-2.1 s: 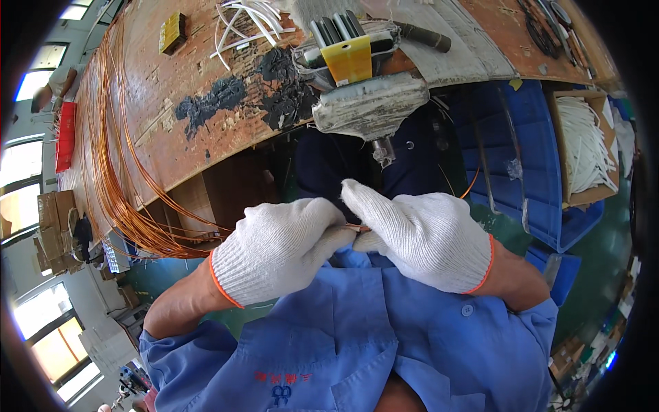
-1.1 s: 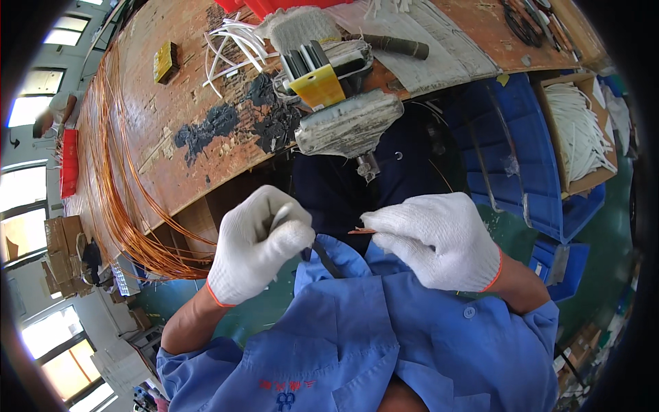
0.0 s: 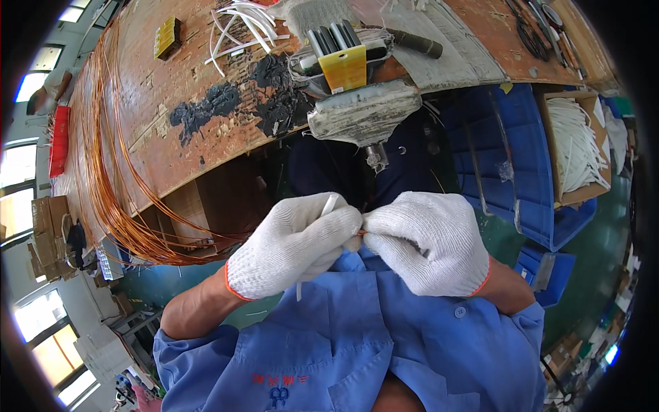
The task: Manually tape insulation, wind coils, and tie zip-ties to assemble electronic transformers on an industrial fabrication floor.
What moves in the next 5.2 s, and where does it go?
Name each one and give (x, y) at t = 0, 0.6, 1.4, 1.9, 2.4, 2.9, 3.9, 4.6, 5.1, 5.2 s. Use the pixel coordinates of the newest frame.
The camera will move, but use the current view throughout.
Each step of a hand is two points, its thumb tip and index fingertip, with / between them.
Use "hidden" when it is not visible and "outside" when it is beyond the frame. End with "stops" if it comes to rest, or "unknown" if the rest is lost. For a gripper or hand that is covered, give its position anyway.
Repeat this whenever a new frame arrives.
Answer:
copper wire strand: (361, 233) (363, 235) (357, 239) (356, 241) (362, 232) (234, 176) (176, 138) (339, 81) (415, 78) (415, 80)
white insulation sleeve: (327, 208) (345, 224) hidden hidden (336, 233) (259, 190) (209, 143) (359, 173) stops
left hand: (353, 212)/(351, 242) (343, 232)/(350, 215) (347, 249)/(356, 223) (348, 249)/(351, 227) (318, 247)/(318, 235) (352, 242)/(347, 235) (335, 168)/(327, 156) (334, 109)/(329, 94) (338, 130)/(335, 94) (338, 131)/(334, 99)
right hand: (370, 240)/(365, 227) (374, 245)/(369, 229) (366, 246)/(361, 233) (367, 250)/(356, 226) (376, 252)/(370, 215) (399, 244)/(390, 235) (402, 171)/(375, 135) (387, 77)/(384, 67) outside outside

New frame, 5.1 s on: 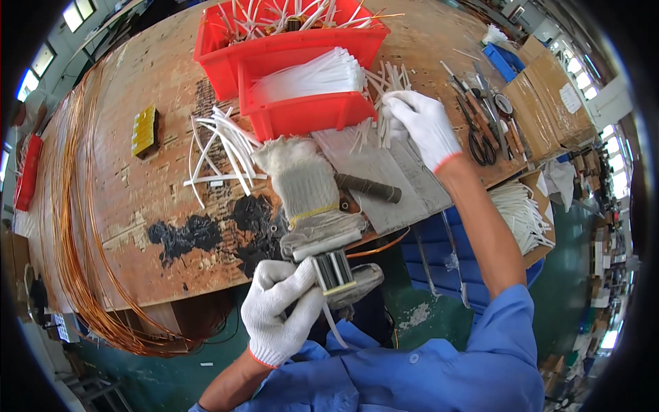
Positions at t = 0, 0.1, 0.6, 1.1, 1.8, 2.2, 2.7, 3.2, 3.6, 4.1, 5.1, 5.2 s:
copper wire strand: (377, 248) (377, 248) (373, 245) (382, 240) (327, 262) (327, 264) (384, 259) (355, 264) (332, 268) (333, 267) (337, 266) (370, 278)
white insulation sleeve: (334, 325) (331, 324) (332, 327) (333, 331) (333, 335) (334, 338) (334, 336) (326, 308) (319, 283) (318, 288) (316, 299) (315, 298)
white zip tie: hidden hidden (393, 102) (419, 354) (330, 357) (341, 340) (344, 326) (346, 312) (347, 300) (342, 317) (330, 353) (330, 353)
left hand: (314, 289)/(314, 267) (313, 289)/(313, 269) (312, 282)/(312, 259) (316, 274)/(313, 246) (337, 273)/(312, 241) (337, 274)/(312, 243) (336, 269)/(316, 241) (348, 289)/(313, 258) (339, 275)/(310, 241) (352, 276)/(313, 236) (329, 269)/(304, 237) (333, 272)/(324, 242)
right hand: (390, 100)/(383, 102) (373, 91)/(370, 94) (430, 99)/(428, 95) (472, 335)/(481, 328) (344, 276)/(359, 265) (347, 281)/(352, 270) (397, 279)/(397, 261) (310, 301)/(316, 278) (361, 238)/(369, 238) (297, 318)/(308, 294) (383, 278)/(394, 273) (384, 328)/(387, 310)

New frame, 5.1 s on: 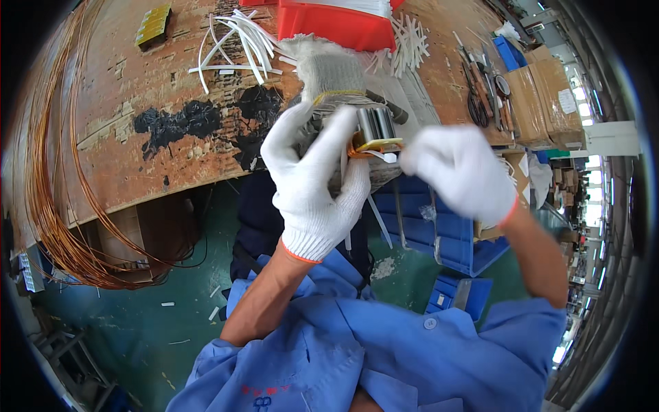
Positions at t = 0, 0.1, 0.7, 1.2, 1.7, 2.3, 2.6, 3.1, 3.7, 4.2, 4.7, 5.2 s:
copper wire strand: (356, 152) (391, 167) (369, 153) (350, 145) (360, 153) (350, 147) (346, 145) (360, 147) (369, 147) (356, 145) (368, 147) (362, 147)
left hand: (345, 158)/(336, 109) (349, 161)/(354, 118) (389, 167)/(365, 114) (378, 157)/(348, 119) (383, 172)/(361, 139) (377, 155)/(348, 118) (380, 159)/(355, 126) (397, 165)/(349, 113) (392, 168)/(365, 118) (377, 154)/(342, 121) (390, 157)/(351, 127) (382, 167)/(346, 132)
right hand: (406, 167)/(412, 169) (402, 224)/(404, 206) (408, 201)/(421, 198) (391, 115)/(396, 115) (317, 117)/(331, 96) (301, 216)/(305, 183) (340, 84)/(369, 93) (346, 225)/(346, 195) (405, 239)/(402, 228) (389, 118)/(405, 139) (343, 95)/(345, 83) (335, 154)/(329, 136)

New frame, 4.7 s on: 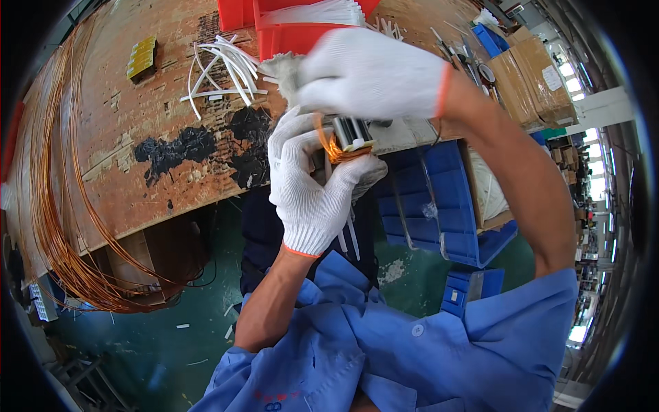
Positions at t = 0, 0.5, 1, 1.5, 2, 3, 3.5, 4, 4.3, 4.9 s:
left hand: (369, 160)/(328, 137) (364, 169)/(324, 143) (359, 168)/(311, 135) (364, 171)/(321, 134) (354, 165)/(310, 134) (348, 168)/(317, 136) (362, 175)/(326, 133) (349, 162)/(304, 121) (368, 169)/(323, 125) (372, 171)/(337, 120)
right hand: (312, 109)/(313, 98) (314, 164)/(306, 149) (331, 251)/(332, 237) (381, 240)/(394, 235) (373, 164)/(381, 168) (306, 210)/(300, 191) (386, 249)/(400, 245) (378, 134)/(389, 151) (345, 234)/(340, 194) (378, 258)/(381, 240)

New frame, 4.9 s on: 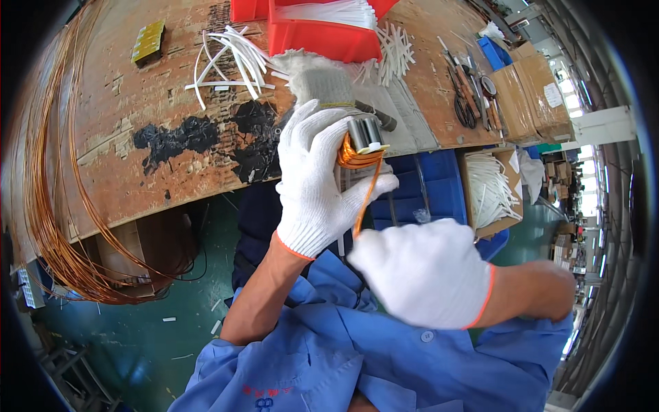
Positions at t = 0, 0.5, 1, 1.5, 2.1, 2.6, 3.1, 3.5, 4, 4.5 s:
copper wire strand: (358, 158) (360, 158) (345, 160) (371, 163) (336, 166) (335, 160) (390, 163) (413, 173) (406, 171) (411, 174)
white insulation sleeve: hidden hidden hidden hidden hidden hidden hidden (447, 300) (441, 287) (437, 284)
left hand: (382, 176)/(354, 122) (383, 171)/(353, 121) (377, 170)/(346, 126) (343, 193)/(363, 147) (368, 256)/(399, 244) (379, 254)/(408, 244) (425, 258)/(433, 253) (439, 274)/(444, 269) (436, 275)/(437, 270) (436, 275)/(434, 269)
right hand: (383, 263)/(387, 245) (403, 180)/(409, 175) (338, 115)/(351, 116) (391, 259)/(389, 237) (390, 88)/(383, 79) (406, 98)/(412, 89) (457, 243)/(448, 234) (429, 288)/(435, 276) stops

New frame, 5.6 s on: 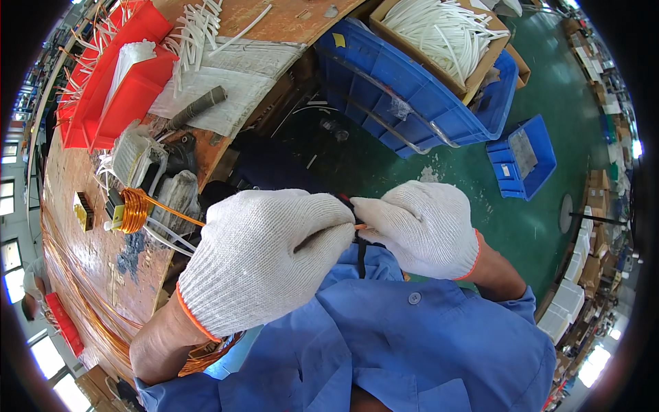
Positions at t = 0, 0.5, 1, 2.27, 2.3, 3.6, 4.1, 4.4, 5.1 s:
white insulation sleeve: (369, 228) (402, 233) (415, 224) (417, 257) (423, 251) (375, 232) (373, 231) (356, 231) hidden
left hand: (337, 231)/(334, 220) (343, 228)/(338, 222) (340, 233)/(346, 223) (344, 237)/(347, 226) (346, 237)/(349, 226) (343, 238)/(345, 226) (337, 239)/(335, 201) (354, 271)/(316, 150) (206, 224)/(225, 200)
right hand: (362, 238)/(357, 208) (367, 241)/(365, 204) (375, 238)/(370, 222) (362, 250)/(358, 218) (364, 249)/(364, 213) (362, 247)/(362, 222) (365, 246)/(347, 181) (348, 246)/(342, 200) (349, 212)/(343, 199)

